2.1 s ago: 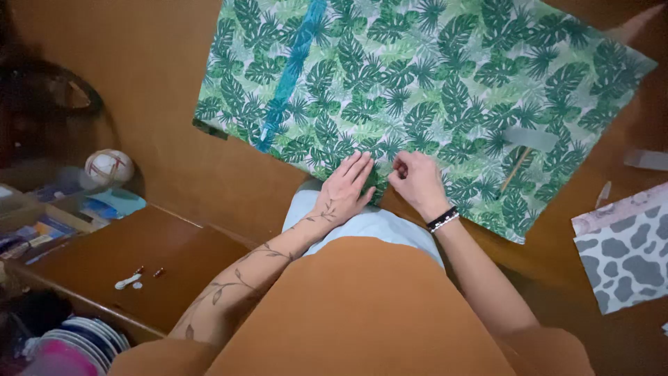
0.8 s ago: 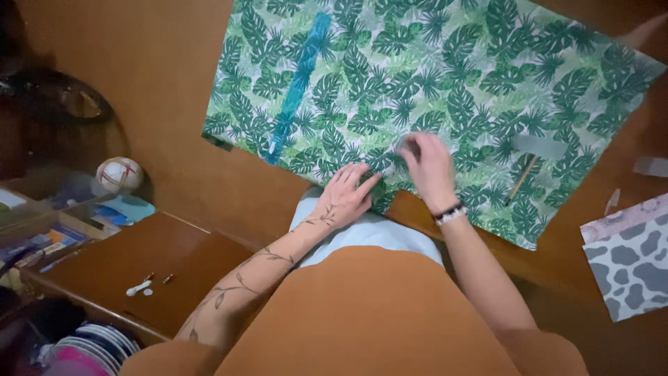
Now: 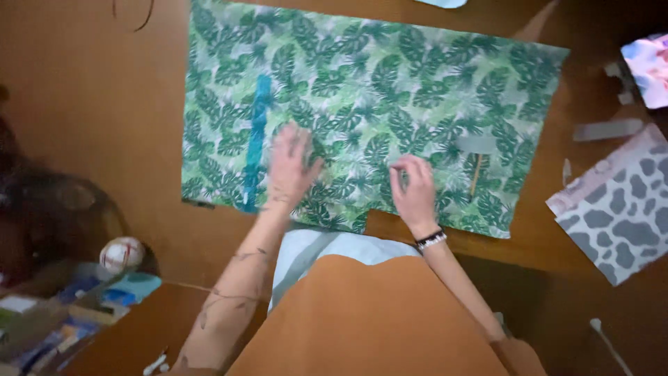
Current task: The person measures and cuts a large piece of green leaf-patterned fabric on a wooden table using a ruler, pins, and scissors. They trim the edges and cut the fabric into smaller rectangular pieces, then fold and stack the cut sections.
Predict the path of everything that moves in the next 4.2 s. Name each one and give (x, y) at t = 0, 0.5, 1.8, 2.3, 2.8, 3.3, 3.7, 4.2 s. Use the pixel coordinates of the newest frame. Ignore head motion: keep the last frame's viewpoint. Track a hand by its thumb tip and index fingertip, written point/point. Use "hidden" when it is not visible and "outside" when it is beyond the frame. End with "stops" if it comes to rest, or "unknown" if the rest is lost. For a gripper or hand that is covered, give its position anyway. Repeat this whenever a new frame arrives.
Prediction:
green leaf-patterned fabric: (365, 120) (356, 124) (332, 134) stops
translucent blue ruler: (257, 143) (263, 106) (247, 142) (235, 145) (230, 154) (251, 159) (321, 177) (411, 155)
left hand: (323, 158)/(310, 129) (304, 141)/(287, 104) (241, 152)/(224, 125) (236, 170)/(223, 154) (236, 179)/(226, 171) (253, 187)/(250, 184) (316, 212)/(310, 198) (238, 190)/(225, 174)
right hand: (392, 169)/(393, 169) (436, 183)/(440, 167) (433, 180)/(443, 163) (437, 176)/(440, 174) (484, 159)/(486, 155) (484, 160)/(488, 172) (312, 205)/(314, 195) (407, 172)/(414, 167)

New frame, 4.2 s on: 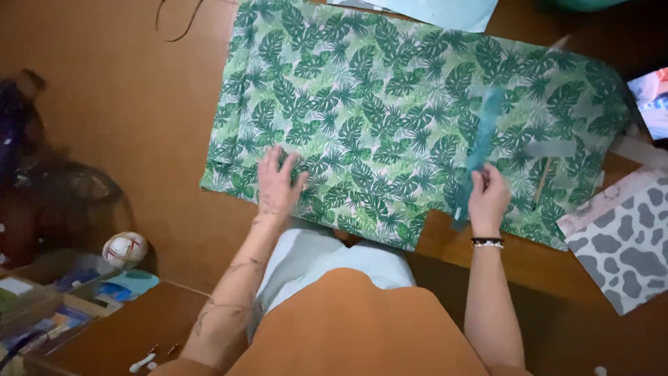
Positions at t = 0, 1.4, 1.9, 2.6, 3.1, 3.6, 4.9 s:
green leaf-patterned fabric: (409, 125) (387, 149) (383, 149) (365, 173) (358, 172) (356, 172) (386, 150)
left hand: (308, 172)/(299, 155) (288, 153)/(282, 122) (276, 166)/(272, 135) (229, 226)/(228, 208) (229, 227)/(230, 211) (227, 230)/(227, 215) (298, 187)/(295, 161)
right hand: (475, 171)/(483, 166) (415, 207)/(438, 189) (417, 216)/(440, 202) (342, 281)/(339, 280) (300, 283)/(295, 278) (306, 283)/(300, 278) (456, 227)/(466, 222)

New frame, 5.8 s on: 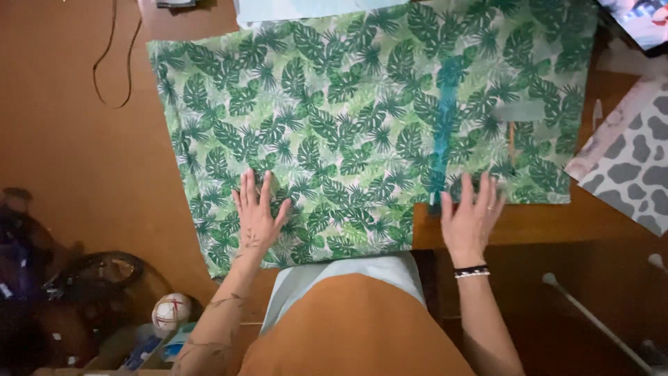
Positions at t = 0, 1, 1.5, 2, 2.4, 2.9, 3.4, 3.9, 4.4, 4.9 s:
translucent blue ruler: (443, 136) (450, 124) (440, 129) (625, 124) (557, 121) (545, 136) stops
clear plastic pin box: (519, 110) (519, 110) (519, 110) (519, 110) (519, 110) (519, 110) (583, 124) (372, 194) (350, 230) (353, 209)
left hand: (290, 201)/(269, 173) (291, 197)/(268, 171) (329, 190)/(312, 160) (370, 186)/(365, 152) (437, 199)/(448, 160) (427, 186)/(445, 162) (376, 187)/(377, 163) (361, 207)/(366, 176) (343, 249)/(347, 219) (348, 226)/(343, 197)
right hand: (444, 193)/(463, 173) (399, 138)/(398, 123) (439, 166)/(447, 160) (588, 178)/(609, 172) (545, 162)/(568, 149) (519, 146)/(556, 136) (558, 120)/(593, 113) (372, 203)/(387, 173) (364, 220)/(349, 214) (362, 198)/(357, 196)

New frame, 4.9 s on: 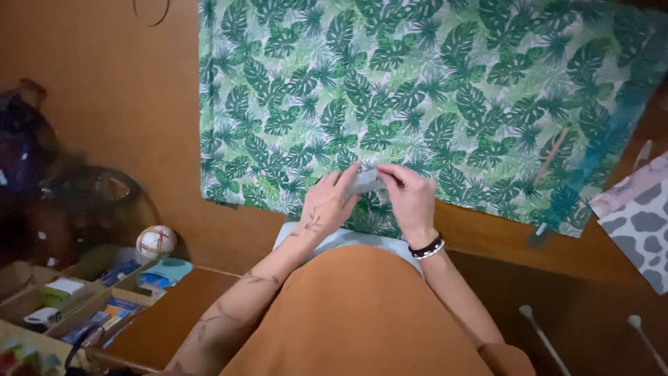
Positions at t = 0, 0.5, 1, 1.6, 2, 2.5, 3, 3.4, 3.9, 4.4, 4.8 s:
clear plastic pin box: (365, 182) (436, 139) (467, 128) stops
left hand: (355, 198)/(359, 166) (431, 152)/(440, 121) (461, 139)/(476, 110) (362, 108)/(365, 83) (360, 88)/(364, 48) (351, 36)/outside (364, 6)/outside (372, 4)/outside outside (366, 17)/(373, 5) outside
right hand: (379, 172)/(375, 168) (462, 145)/(461, 138) (494, 146)/(499, 139) (477, 141)/(483, 137) (483, 166)/(487, 161) (363, 67)/(365, 63) (366, 26)/(365, 22) (359, 16)/(360, 14) (366, 16)/(365, 15) (368, 16)/(377, 28) (369, 61)/(373, 56)

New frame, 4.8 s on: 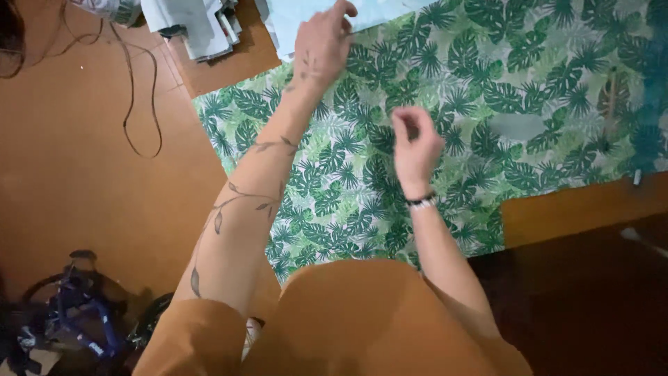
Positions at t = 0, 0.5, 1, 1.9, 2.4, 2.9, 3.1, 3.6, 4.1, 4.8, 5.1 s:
green leaf-patterned fabric: (449, 120) (441, 131) (441, 131) (433, 133) (438, 134) (443, 134) stops
left hand: (351, 32)/(354, 13) (406, 167)/(401, 125) (390, 182)/(382, 138) (383, 159)/(384, 136) (385, 164)/(384, 144) (393, 173)/(389, 140) (392, 181)/(389, 148) (407, 210)/(409, 179) (399, 215)/(399, 195) (398, 213)/(399, 198) (400, 218)/(399, 200)
right hand: (396, 116)/(398, 111) (530, 131)/(547, 121) (544, 162)/(548, 155) (392, 154)/(392, 151) (390, 149)/(395, 149) (410, 146)/(417, 142) (393, 137)/(403, 132) (435, 199)/(435, 195) (406, 214)/(409, 214) (406, 210)/(406, 207) (407, 207)/(408, 206)

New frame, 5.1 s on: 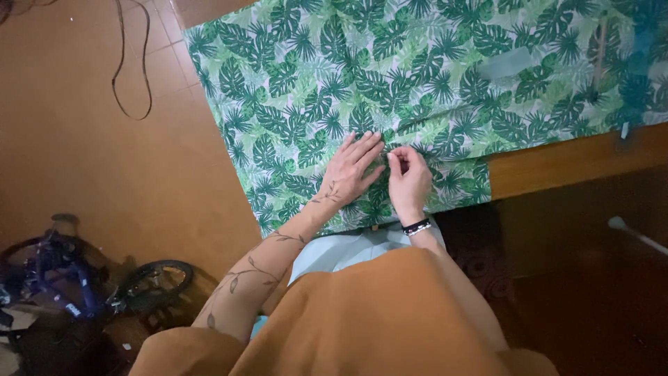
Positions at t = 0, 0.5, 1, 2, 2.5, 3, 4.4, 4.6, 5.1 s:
translucent blue ruler: (636, 65) (636, 65) (636, 65) outside outside stops
clear plastic pin box: (505, 64) (505, 64) (505, 64) (505, 64) (512, 83) (658, 131) outside stops
wooden pencil: (600, 52) (600, 52) (600, 52) (600, 52) (597, 52) outside outside outside outside
left hand: (385, 166)/(384, 145) (386, 181)/(394, 148) (395, 179)/(393, 148) (532, 138)/(524, 117) (549, 81)/(532, 64) outside outside outside outside
right hand: (392, 155)/(393, 155) (402, 154)/(410, 160) (518, 159)/(520, 159) outside (606, 67)/(625, 39) outside outside outside outside

